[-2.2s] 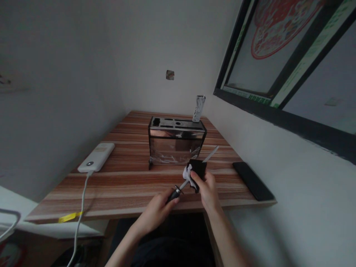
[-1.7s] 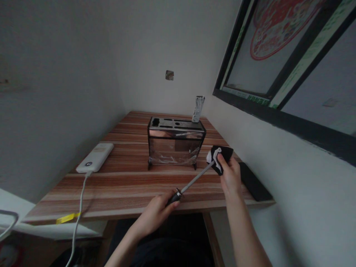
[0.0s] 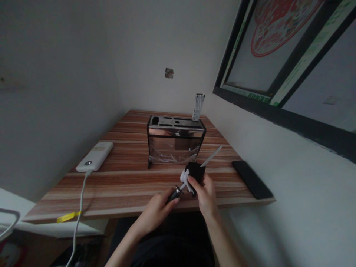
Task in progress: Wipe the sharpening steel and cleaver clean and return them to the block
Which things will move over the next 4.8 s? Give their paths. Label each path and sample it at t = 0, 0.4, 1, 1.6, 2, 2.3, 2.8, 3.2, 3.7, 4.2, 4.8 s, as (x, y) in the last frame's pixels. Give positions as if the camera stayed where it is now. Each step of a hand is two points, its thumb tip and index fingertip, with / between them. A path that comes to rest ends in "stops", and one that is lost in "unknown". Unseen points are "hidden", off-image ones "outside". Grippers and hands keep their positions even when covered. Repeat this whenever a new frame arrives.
sharpening steel with black handle: (190, 178) (191, 181) (194, 180) (191, 180) (196, 180) (189, 179) (183, 171) (185, 173) (192, 177) (194, 176) (195, 181)
black and white cloth: (192, 176) (210, 163) (226, 153) (214, 158) (230, 150) (243, 158) (196, 180) (185, 182) (185, 184) (190, 181) (223, 159)
left hand: (177, 199)/(179, 198) (178, 201)/(180, 198) (177, 202)/(179, 201) (177, 201)/(179, 199) (178, 202)/(179, 202) (174, 196)/(177, 202) (172, 192)/(173, 198) (175, 193)/(174, 197) (178, 198)/(179, 193) stops
right hand: (189, 177)/(190, 172) (207, 163)/(207, 161) (227, 150)/(226, 150) (214, 157)/(214, 155) (232, 147)/(233, 145) (249, 155)/(246, 152) (200, 179)/(198, 176) (185, 187)/(183, 182) (181, 187)/(182, 182) (187, 181)/(187, 176) (223, 157)/(223, 155)

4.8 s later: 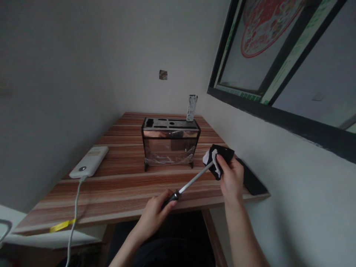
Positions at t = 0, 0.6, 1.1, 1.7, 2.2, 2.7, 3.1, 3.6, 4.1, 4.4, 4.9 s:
black and white cloth: (217, 158) (209, 160) (183, 183) (194, 178) (218, 158) (212, 165) (187, 183) (190, 181) (212, 167) (226, 159) (203, 170)
left hand: (175, 201)/(175, 203) (175, 202)/(173, 205) (173, 200)/(175, 196) (175, 200)/(176, 199) stops
right hand: (217, 156)/(217, 154) (210, 157)/(209, 157) (176, 186)/(181, 176) (189, 177)/(190, 174) (217, 154)/(217, 152) (210, 163)/(210, 160) (180, 185)/(184, 176) (185, 181)/(187, 175) (209, 164)/(210, 162) (223, 155)/(224, 153) (202, 169)/(202, 166)

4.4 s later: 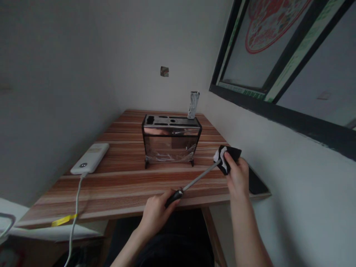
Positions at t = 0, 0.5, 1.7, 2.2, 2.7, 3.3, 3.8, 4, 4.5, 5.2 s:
black and white cloth: (227, 157) (204, 169) (207, 168) (223, 157) (199, 172) (189, 180) (212, 163) (223, 158) (221, 159) (188, 182)
right hand: (224, 153)/(225, 151) (202, 167)/(202, 164) (202, 167)/(203, 164) (221, 153)/(222, 151) (193, 172)/(195, 168) (183, 182)/(185, 175) (209, 161)/(210, 158) (221, 154)/(221, 152) (220, 156)/(219, 153) (181, 185)/(184, 178)

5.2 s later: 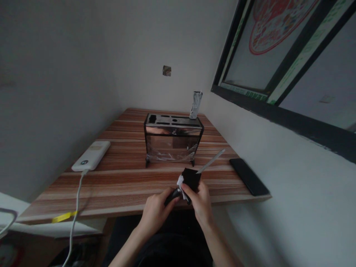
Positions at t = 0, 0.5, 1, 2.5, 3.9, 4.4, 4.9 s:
black and white cloth: (189, 182) (210, 167) (226, 158) (219, 164) (193, 179) (219, 167) (225, 162)
right hand: (182, 184)/(185, 178) (206, 166)/(206, 163) (227, 154)/(226, 153) (217, 160)/(218, 156) (188, 180)/(191, 174) (219, 164)/(219, 161) (224, 158)/(224, 155)

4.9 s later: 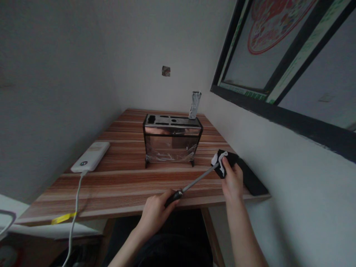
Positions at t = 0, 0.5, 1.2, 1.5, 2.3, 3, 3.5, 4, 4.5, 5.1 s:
sharpening steel with black handle: (196, 181) (192, 180) (192, 179) (193, 181) (192, 180) (192, 179) (194, 182) (198, 180) (188, 178) (131, 137)
black and white cloth: (224, 162) (195, 180) (192, 180) (213, 166) (205, 170) (190, 182) (213, 169) (245, 159) (201, 174) (183, 183)
left hand: (175, 200)/(175, 200) (175, 199)/(176, 198) (175, 199)/(175, 197) (175, 200)/(175, 199) (174, 199)/(175, 198) (175, 199)/(175, 199) (175, 200)/(175, 200) (174, 201)/(175, 200) (169, 201)/(168, 199) (134, 169)/(135, 167)
right hand: (223, 158)/(223, 155) (190, 179)/(191, 176) (187, 181)/(189, 175) (210, 165)/(210, 161) (202, 169)/(202, 167) (185, 183)/(187, 177) (211, 167)/(211, 164) (243, 155)/(245, 152) (208, 167)/(208, 161) (187, 180)/(180, 172)

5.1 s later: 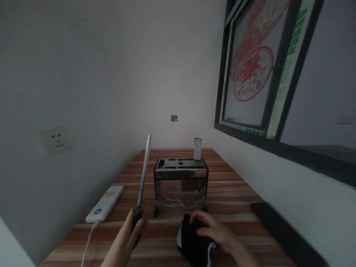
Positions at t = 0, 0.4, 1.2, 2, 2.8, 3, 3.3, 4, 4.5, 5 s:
sharpening steel with black handle: (143, 183) (146, 156) (152, 116) (174, 122) (175, 127) (178, 131) (180, 140) (181, 158) (180, 153) (180, 143)
left hand: (143, 220)/(144, 217) (140, 185)/(142, 189) (132, 113)/(127, 112) (172, 101)/(169, 104) (175, 107)/(172, 111) (179, 111)/(175, 115) (180, 125)/(176, 129) (183, 152)/(182, 155) (184, 157)/(184, 159) (185, 158)/(184, 159)
right hand: (200, 237)/(191, 224) (197, 236)/(190, 223) (210, 167)/(208, 164) (207, 171)/(207, 165) stops

